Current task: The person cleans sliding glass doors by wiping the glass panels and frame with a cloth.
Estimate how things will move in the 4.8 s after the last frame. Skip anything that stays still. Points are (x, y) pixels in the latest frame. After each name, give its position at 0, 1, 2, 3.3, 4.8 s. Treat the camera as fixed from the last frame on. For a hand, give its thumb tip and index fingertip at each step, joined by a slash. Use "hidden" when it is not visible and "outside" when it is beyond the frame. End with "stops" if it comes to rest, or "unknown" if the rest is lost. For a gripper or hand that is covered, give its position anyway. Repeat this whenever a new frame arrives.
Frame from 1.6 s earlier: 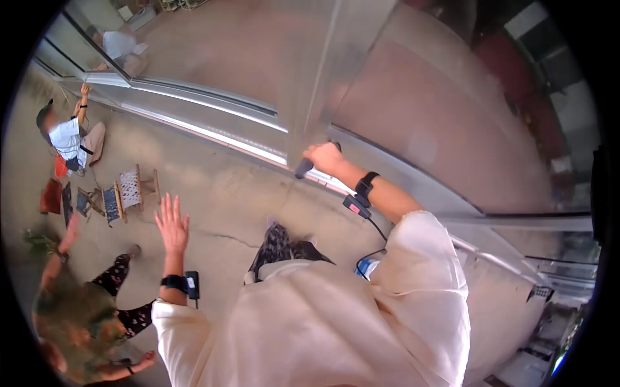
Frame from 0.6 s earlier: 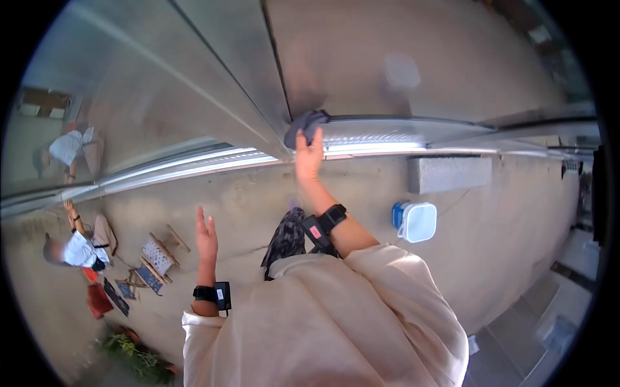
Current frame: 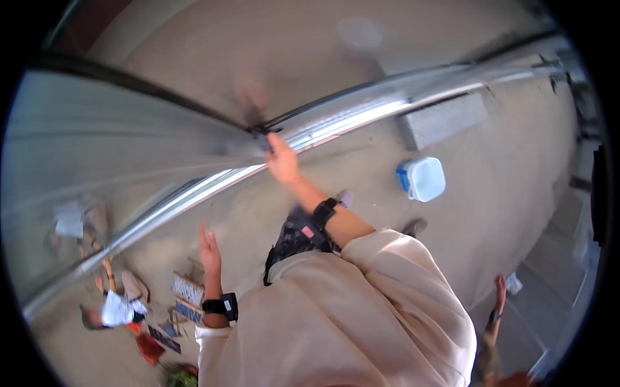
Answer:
dark gray and pink cleaning cloth: (263, 137) (458, 69) (436, 69) (254, 139) (295, 174)
left hand: (211, 232)/(203, 223) (272, 205)/(257, 197) (282, 177)/(269, 165) (245, 248)/(234, 240) (251, 221)/(244, 209)
right hand: (264, 152)/(266, 135) (464, 83)/(460, 68) (439, 85)/(440, 73) (263, 153)/(252, 134) (290, 163)/(288, 159)

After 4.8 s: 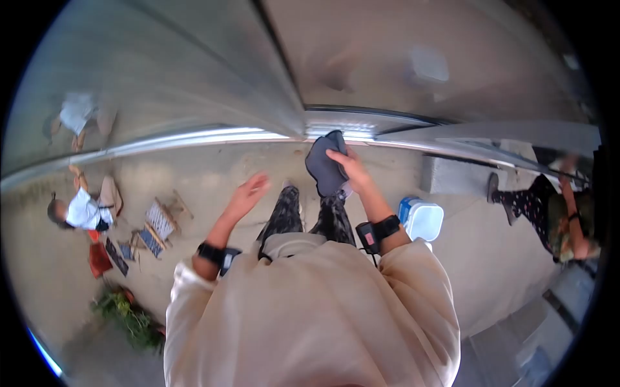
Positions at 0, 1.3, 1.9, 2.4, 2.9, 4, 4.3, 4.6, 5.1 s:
dark gray and pink cleaning cloth: (326, 163) (225, 146) (216, 146) (152, 153) (101, 165) (104, 165) (101, 164) stops
left hand: (264, 186)/(261, 172) (204, 237)/(201, 229) (196, 235)/(193, 227) (155, 235)/(154, 229) (146, 256)/(147, 253) (124, 236)/(124, 232) (112, 230)/(112, 226) (104, 219)/(104, 215) (102, 218)/(103, 214)
right hand: (328, 150)/(327, 146) (229, 131)/(225, 132) (232, 153)/(216, 142) (161, 155)/(147, 149) (104, 162)/(97, 161) (99, 155)/(102, 157) stops

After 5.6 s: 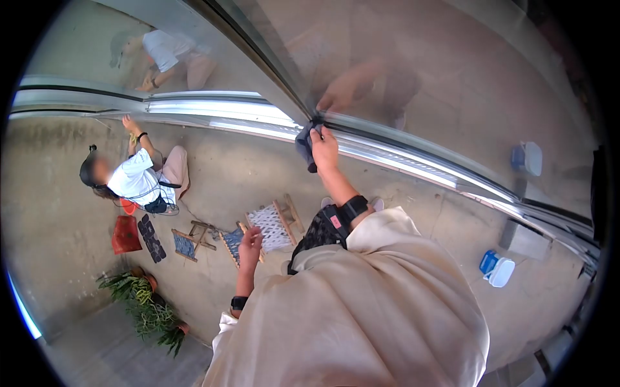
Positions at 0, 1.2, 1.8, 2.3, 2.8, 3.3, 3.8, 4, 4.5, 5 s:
dark gray and pink cleaning cloth: (308, 142) hidden hidden hidden (115, 15) hidden (230, 70) (291, 115) (142, 15) (299, 134)
left hand: (259, 235)/(257, 228) (253, 210)/(249, 203) (238, 205)/(236, 199) (243, 184)/(241, 177) (245, 189)/(241, 181) (239, 191)/(235, 182) (243, 203)/(241, 192) (237, 213)/(234, 203) (241, 231)/(239, 222) (236, 215)/(233, 205)

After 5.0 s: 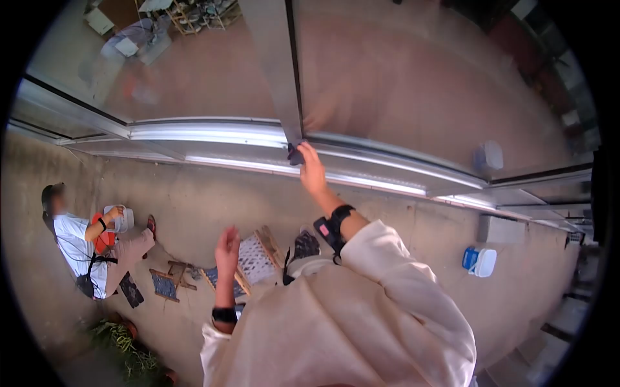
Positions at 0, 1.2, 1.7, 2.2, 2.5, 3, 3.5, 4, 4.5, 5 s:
dark gray and pink cleaning cloth: (296, 153) (522, 205) hidden hidden hidden (581, 174) (492, 188) (480, 188) hidden hidden
left hand: (238, 237)/(233, 228) (493, 216)/(494, 210) (426, 203)/(425, 198) unknown
right hand: (306, 162)/(301, 145) (527, 215)/(524, 204) unknown

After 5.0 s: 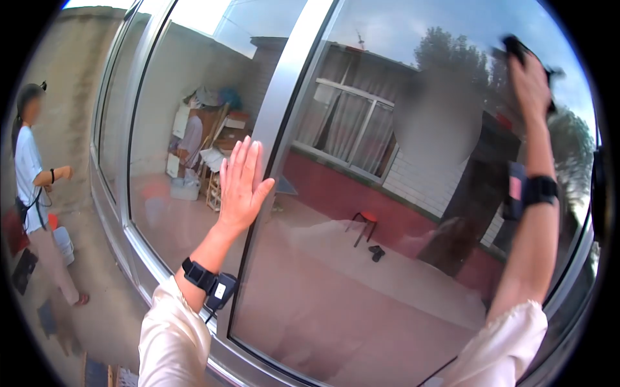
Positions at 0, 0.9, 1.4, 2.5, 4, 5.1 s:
dark gray and pink cleaning cloth: (528, 68) hidden outside hidden (557, 60) outside
left hand: (274, 183)/(257, 144) (263, 180)/(252, 147) (268, 186)/(254, 151) (255, 179)/(249, 150) (259, 183)/(251, 153) (262, 186)/(249, 155)

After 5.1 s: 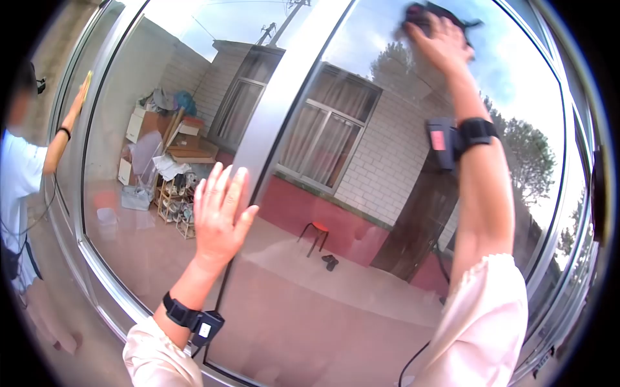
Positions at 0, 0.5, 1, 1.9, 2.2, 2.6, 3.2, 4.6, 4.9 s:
dark gray and pink cleaning cloth: (434, 25) (264, 294) (311, 253) (418, 140) (348, 335) (485, 145) (500, 182) (475, 292) (487, 281)
left hand: (252, 206)/(239, 171) (264, 212)/(255, 171) unknown
right hand: (417, 31)/(440, 17) (277, 313)/(263, 289) unknown

